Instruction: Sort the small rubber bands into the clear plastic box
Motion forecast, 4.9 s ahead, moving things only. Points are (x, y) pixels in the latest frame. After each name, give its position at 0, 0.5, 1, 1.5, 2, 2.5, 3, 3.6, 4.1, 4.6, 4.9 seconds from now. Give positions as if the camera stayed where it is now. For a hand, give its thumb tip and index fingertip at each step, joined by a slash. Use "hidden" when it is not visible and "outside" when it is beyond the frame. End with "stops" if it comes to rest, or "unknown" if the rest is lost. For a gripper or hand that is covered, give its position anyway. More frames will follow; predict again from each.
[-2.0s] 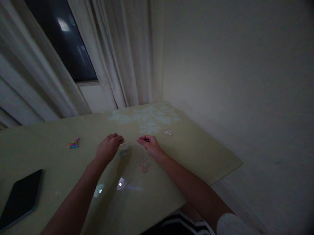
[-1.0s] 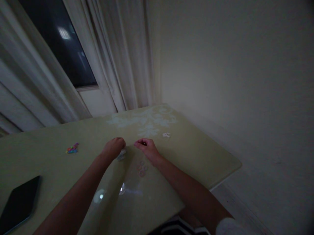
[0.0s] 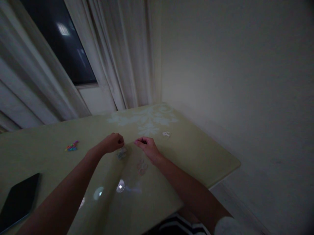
bunch of pink rubber bands: (142, 167) (142, 167) (142, 167) (142, 167) (142, 167) (143, 167) (141, 165) (134, 155) (132, 155) (129, 155) (128, 155)
left hand: (120, 144)/(120, 147) (122, 148)/(125, 151) (122, 145)/(122, 146) (125, 147)/(123, 145) (122, 147)/(123, 150) (141, 166)/(144, 168) (140, 168)/(143, 172) (133, 157)/(135, 153) (132, 156)/(134, 152) stops
right hand: (134, 142)/(135, 144) (134, 143)/(136, 144) (135, 143)/(136, 145) (134, 143)/(136, 144) (136, 142)/(137, 143) (146, 167)/(144, 163) (144, 167)/(145, 165) (136, 157)/(137, 155) (134, 156)/(135, 155) (129, 157)/(133, 155) (128, 158)/(133, 156)

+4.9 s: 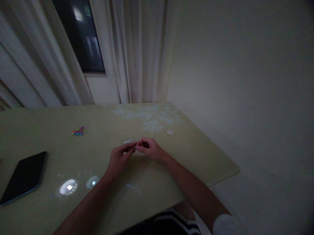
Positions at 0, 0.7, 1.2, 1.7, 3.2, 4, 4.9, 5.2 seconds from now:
bunch of pink rubber bands: (135, 146) (134, 144) (132, 145) (132, 145) (136, 146) (135, 146) (127, 137) (127, 136)
left hand: (136, 147)/(137, 144) (135, 145)/(133, 145) (132, 145)/(131, 145) (133, 145)/(132, 146) (137, 147)/(135, 146) (136, 146)/(136, 144) (125, 137)/(126, 137) (124, 135)/(127, 137)
right hand: (134, 149)/(138, 148) (142, 164)/(142, 162) (142, 166)/(142, 164) (140, 168)/(141, 165) (139, 142)/(142, 144) (135, 146)/(140, 144) (148, 132)/(149, 134) (163, 124)/(164, 126)

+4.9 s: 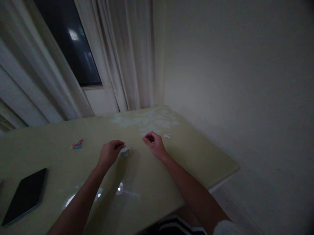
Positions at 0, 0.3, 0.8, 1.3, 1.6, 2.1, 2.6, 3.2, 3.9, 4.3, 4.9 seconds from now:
clear plastic box: (125, 151) (125, 151) (124, 151) (137, 157) (135, 160) (154, 137) (170, 131) stops
clear lid with white label: (167, 136) (167, 135) (167, 134) (145, 148) (137, 156) (155, 135) (170, 130) stops
left hand: (123, 145)/(124, 145) (121, 144)/(126, 145) (121, 147)/(121, 141) (136, 163)/(133, 146) (136, 164)/(137, 150) (134, 160)/(136, 148) (139, 164)/(145, 160) (149, 170)/(157, 163) (148, 173)/(155, 170) (143, 167)/(148, 167) (140, 168)/(144, 168)
right hand: (143, 138)/(145, 140) (159, 128)/(160, 131) (163, 136)/(165, 133) (142, 155)/(141, 146) (137, 164)/(134, 156) (153, 139)/(152, 136) (130, 164)/(127, 153) (139, 179)/(141, 163) (138, 184)/(141, 167) (131, 175)/(135, 161) (128, 173)/(131, 161)

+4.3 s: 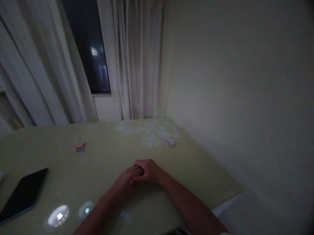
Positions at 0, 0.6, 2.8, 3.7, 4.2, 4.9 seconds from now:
clear plastic box: (171, 143) (171, 143) (171, 142) (136, 166) (136, 165) (128, 159)
clear lid with white label: (172, 142) (172, 142) (172, 140) (136, 163) (137, 163) (160, 147)
left hand: (142, 178)/(147, 178) (138, 179)/(143, 180) (80, 160)/(78, 162) (135, 174)/(134, 158) (137, 174)/(134, 157) (130, 164)/(127, 150)
right hand: (128, 185)/(134, 171) (126, 183)/(129, 170) (163, 145)/(165, 138) (136, 174)/(135, 161) (137, 177)/(136, 157) (155, 151)/(159, 144)

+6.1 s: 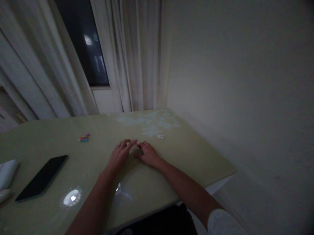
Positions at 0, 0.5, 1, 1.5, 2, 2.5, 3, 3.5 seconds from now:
clear plastic box: (134, 149) (135, 149) (129, 143) (125, 148) stops
bunch of multicolored rubber bands: hidden hidden (132, 154) (137, 157) (142, 159) (141, 157) (140, 153) (140, 154)
left hand: (126, 150)/(136, 141) (127, 151)/(139, 142) (126, 150)/(128, 137) (127, 148)/(120, 141) (136, 161)/(136, 157) (143, 162)/(142, 157) (141, 154)/(142, 154) (137, 158)/(138, 153)
right hand: (133, 156)/(135, 146) (134, 156)/(135, 147) (128, 162)/(132, 150) (135, 161)/(133, 161) (147, 163)/(144, 154) (144, 163)/(141, 155) (142, 154)/(141, 152) (142, 155)/(141, 150)

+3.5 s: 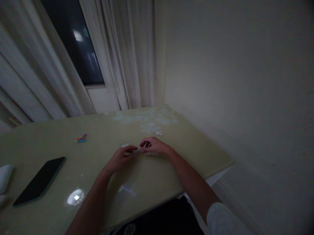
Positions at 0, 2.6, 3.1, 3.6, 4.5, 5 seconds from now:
left hand: (136, 156)/(137, 150) (142, 153)/(144, 151) (141, 153)/(143, 151) stops

